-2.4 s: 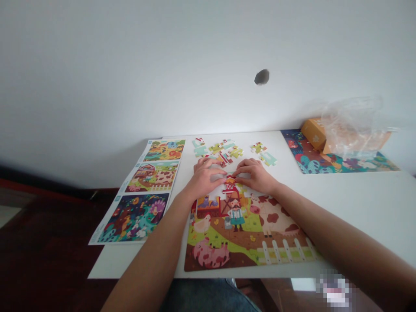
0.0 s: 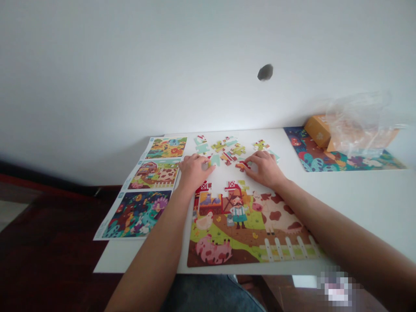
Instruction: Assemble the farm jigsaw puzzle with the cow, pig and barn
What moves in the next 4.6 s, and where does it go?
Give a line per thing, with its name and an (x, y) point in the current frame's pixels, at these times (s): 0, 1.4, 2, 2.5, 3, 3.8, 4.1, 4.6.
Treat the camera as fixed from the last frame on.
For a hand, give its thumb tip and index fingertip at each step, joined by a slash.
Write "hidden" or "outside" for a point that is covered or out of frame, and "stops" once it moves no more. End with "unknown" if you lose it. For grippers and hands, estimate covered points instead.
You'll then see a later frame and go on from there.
red barn window puzzle piece: (228, 157) (223, 162) (223, 164) (223, 166) (224, 168) (219, 175) stops
left hand: (213, 166)/(209, 163) (221, 171)/(224, 168) (221, 170)/(223, 167) (220, 171)/(221, 157) (222, 173)/(223, 158) (219, 179)/(222, 175) (216, 170)/(218, 169) (222, 180)/(220, 174)

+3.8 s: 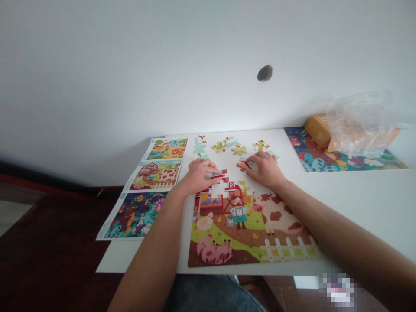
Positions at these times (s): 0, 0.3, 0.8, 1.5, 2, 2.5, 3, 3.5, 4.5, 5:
red barn window puzzle piece: (220, 176) (220, 176) (220, 175) (220, 182) stops
left hand: (219, 180)/(222, 175) (216, 170)/(219, 169) (223, 180)/(220, 174) (222, 181)/(223, 180) (221, 180)/(222, 182) (221, 184)/(220, 187) (222, 183)/(221, 184) (224, 189)/(225, 184) (219, 186)/(223, 175) (218, 189)/(221, 174)
right hand: (246, 167)/(247, 163) (246, 167)/(247, 163) (246, 167)/(247, 163) (247, 168)/(247, 162) (246, 167)/(247, 163) (245, 167)/(247, 163) (246, 167)/(247, 162) (246, 167)/(247, 163) (246, 167)/(245, 163) (234, 205)/(226, 192)

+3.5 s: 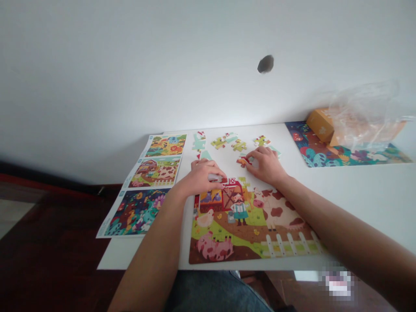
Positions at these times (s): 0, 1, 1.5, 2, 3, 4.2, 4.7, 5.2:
mint green puzzle piece with red corner: (204, 155) (204, 155) (204, 155) (204, 155) (205, 158) (206, 159) (207, 158) (214, 162)
left hand: (224, 185)/(225, 180) (219, 182)/(222, 171) (218, 185)/(221, 170) (210, 167)/(214, 161) (209, 164)/(209, 158) (209, 164)/(208, 153) (209, 164)/(207, 153) (207, 160)/(214, 157)
right hand: (246, 163)/(247, 158) (246, 163)/(245, 159) (234, 201)/(226, 188) (236, 197)/(226, 188) (238, 194)/(228, 186) (239, 193)/(232, 192) (247, 164)/(247, 158) (245, 165)/(244, 161)

